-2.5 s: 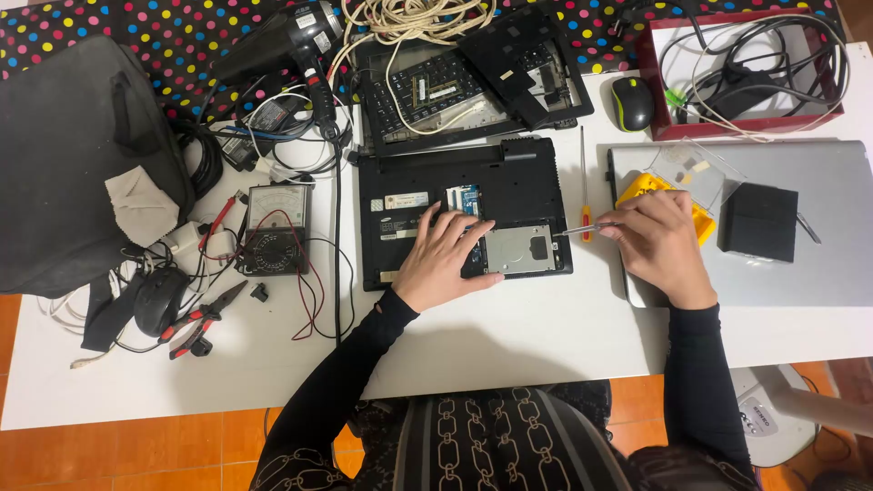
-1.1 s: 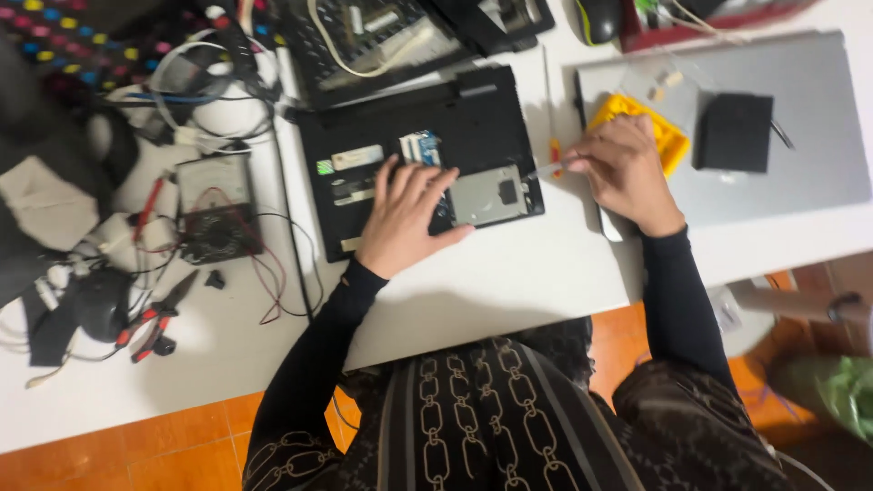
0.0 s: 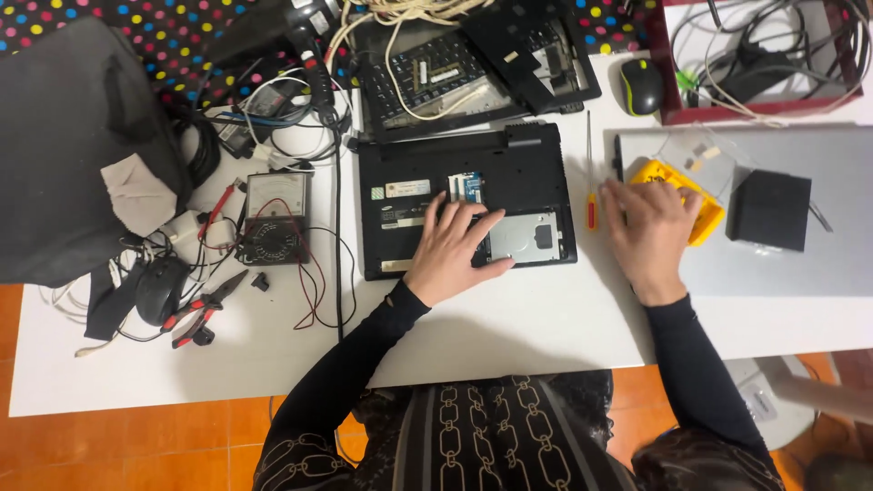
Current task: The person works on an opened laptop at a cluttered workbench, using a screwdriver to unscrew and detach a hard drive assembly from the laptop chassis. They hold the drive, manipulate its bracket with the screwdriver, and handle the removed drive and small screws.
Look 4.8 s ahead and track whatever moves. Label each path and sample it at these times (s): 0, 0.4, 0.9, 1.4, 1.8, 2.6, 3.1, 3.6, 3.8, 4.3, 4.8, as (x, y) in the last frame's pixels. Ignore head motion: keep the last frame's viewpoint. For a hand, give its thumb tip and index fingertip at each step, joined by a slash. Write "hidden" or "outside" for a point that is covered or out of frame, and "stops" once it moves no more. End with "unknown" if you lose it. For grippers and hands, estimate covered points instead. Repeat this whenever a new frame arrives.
right hand: (606, 192)/(612, 189) (584, 212)/(590, 206) (554, 227)/(553, 213) (554, 213)/(555, 208) (554, 214)/(552, 212) (561, 212)/(556, 208) (571, 214)/(565, 210) (576, 223)/(566, 215) (574, 228)/(566, 212) (566, 245)/(564, 213) (526, 266)/(558, 203)

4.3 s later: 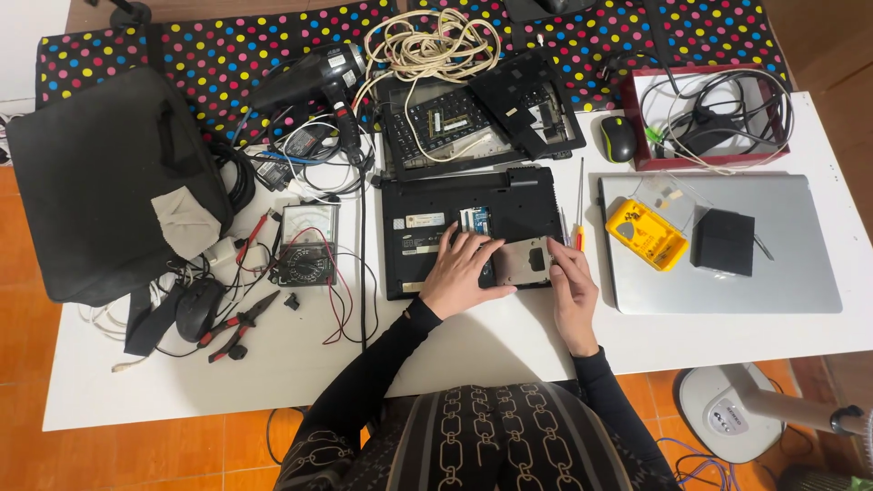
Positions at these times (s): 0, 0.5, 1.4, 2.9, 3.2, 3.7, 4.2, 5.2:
left hand: (512, 294)/(498, 240) (509, 292)/(500, 241) (489, 283)/(486, 255) (485, 266)/(479, 260) (485, 262)/(477, 259) (485, 271)/(478, 268) (483, 272)/(474, 268) (485, 269)/(476, 261)
right hand: (553, 269)/(550, 242) (520, 286)/(545, 233) (520, 286)/(533, 232) (518, 274)/(532, 220) (515, 271)/(528, 218) (515, 278)/(530, 224) stops

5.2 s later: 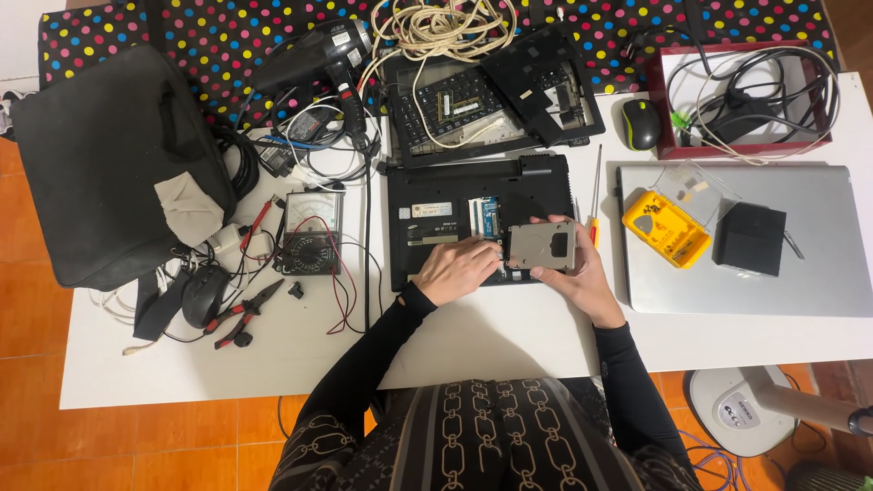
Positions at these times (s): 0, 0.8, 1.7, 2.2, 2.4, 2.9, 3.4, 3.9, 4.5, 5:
hard drive in silver metal bracket: (542, 245) (546, 245) (542, 245) (536, 248) (534, 250) (531, 252) (524, 249) (490, 204) (480, 219) (470, 253)
small black connector cable with white tip: hidden hidden (486, 263) (477, 272) (474, 274) (463, 272) (457, 265) (438, 241) (455, 180) (456, 210)
left hand: (498, 262)/(489, 254) (501, 263)/(493, 259) (500, 266)/(492, 260) (494, 264)/(487, 258) (491, 264)/(486, 257) (487, 262)/(481, 255) (480, 255)/(475, 249) (461, 234)/(463, 215) (454, 228)/(459, 210) (459, 270)/(472, 220)
right hand: (531, 274)/(549, 220) (536, 270)/(554, 217) (533, 272)/(549, 218) (535, 258)/(545, 225) (536, 255)/(543, 227) (540, 254)/(538, 233) (534, 254)/(533, 242) (508, 209)/(505, 196) (497, 226)/(496, 220) (486, 254)/(475, 250)

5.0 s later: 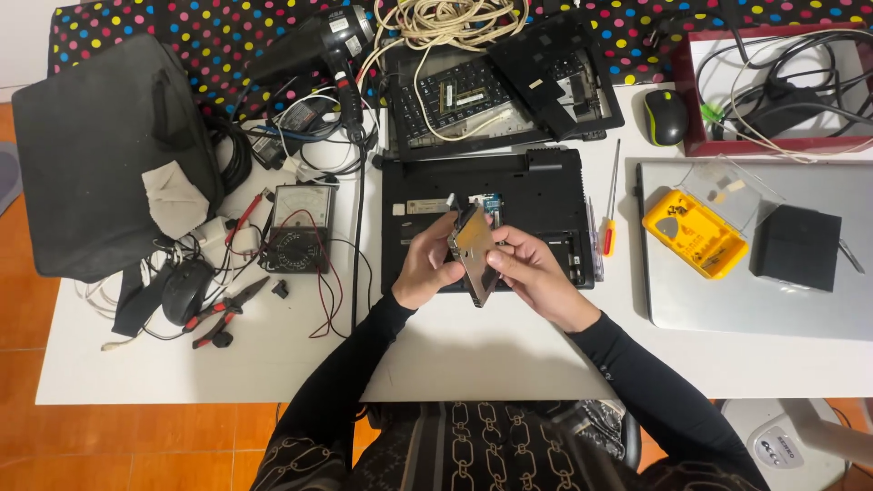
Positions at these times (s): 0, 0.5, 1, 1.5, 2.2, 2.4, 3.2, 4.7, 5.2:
hard drive in silver metal bracket: (475, 252) (474, 236) (492, 226) (479, 240) (478, 246) (478, 245) (464, 233) (466, 243) (472, 251)
red and yellow screwdriver: (610, 218) (610, 218) (610, 218) (610, 218) (610, 218) (610, 218) (607, 192) (567, 150) (521, 146)
small black connector cable with white tip: (452, 200) (439, 182) stops
left hand: (460, 272)/(477, 216) (471, 244)/(456, 218) (502, 289)/(465, 203) (496, 277)/(458, 197) (497, 282)/(466, 211) (498, 282)/(466, 211) (491, 263)/(441, 196) (492, 278)/(448, 203) (499, 289)/(458, 206)
right hand: (493, 254)/(481, 249) (484, 271)/(471, 235) (496, 258)/(491, 210) (479, 273)/(478, 219) (483, 268)/(472, 234) (486, 269)/(472, 236) (598, 202)/(599, 195) (591, 151)/(639, 101) (547, 161)/(581, 110)

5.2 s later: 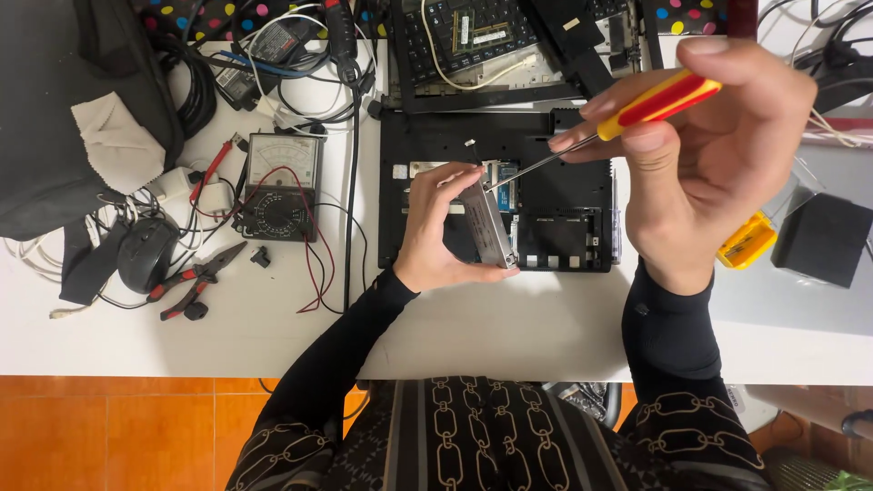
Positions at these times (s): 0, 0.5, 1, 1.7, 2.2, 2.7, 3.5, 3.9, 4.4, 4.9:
red and yellow screwdriver: (621, 125) (630, 114) (624, 110) (584, 140) (586, 151) (583, 147) (593, 163) (596, 170) (587, 182) (575, 200)
right hand: (637, 144)/(699, 73) (644, 133)/(704, 64) (605, 112)/(683, 60) (543, 155)/(607, 78) (582, 139)/(597, 113) (545, 147)/(589, 85) (555, 180)/(601, 90) (557, 182)/(600, 93) (550, 187)/(578, 123) (541, 214)/(552, 154)

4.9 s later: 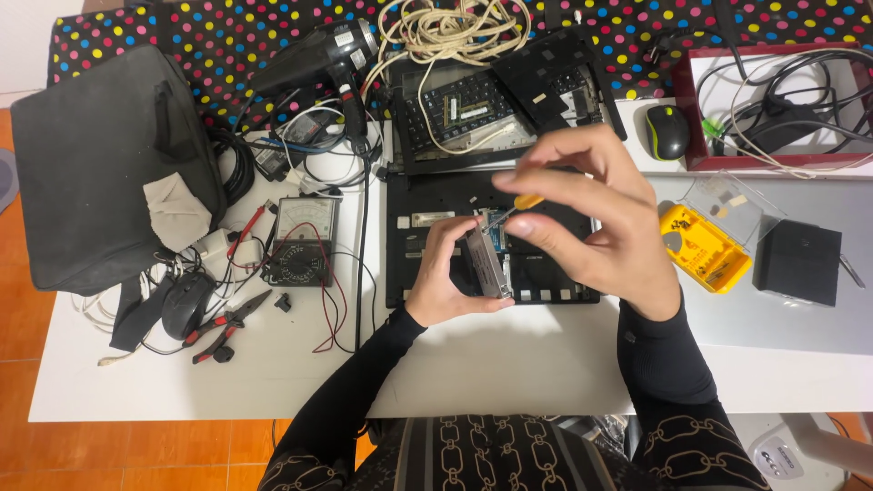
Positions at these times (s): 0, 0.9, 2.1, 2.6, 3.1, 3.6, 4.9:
red and yellow screwdriver: (520, 205) (529, 189) stops
right hand: (510, 227)/(508, 181) (530, 193)/(520, 151) (529, 190)/(526, 139) (516, 205)/(529, 148) (524, 192)/(537, 139) (514, 201)/(525, 151) (525, 191)/(526, 134)

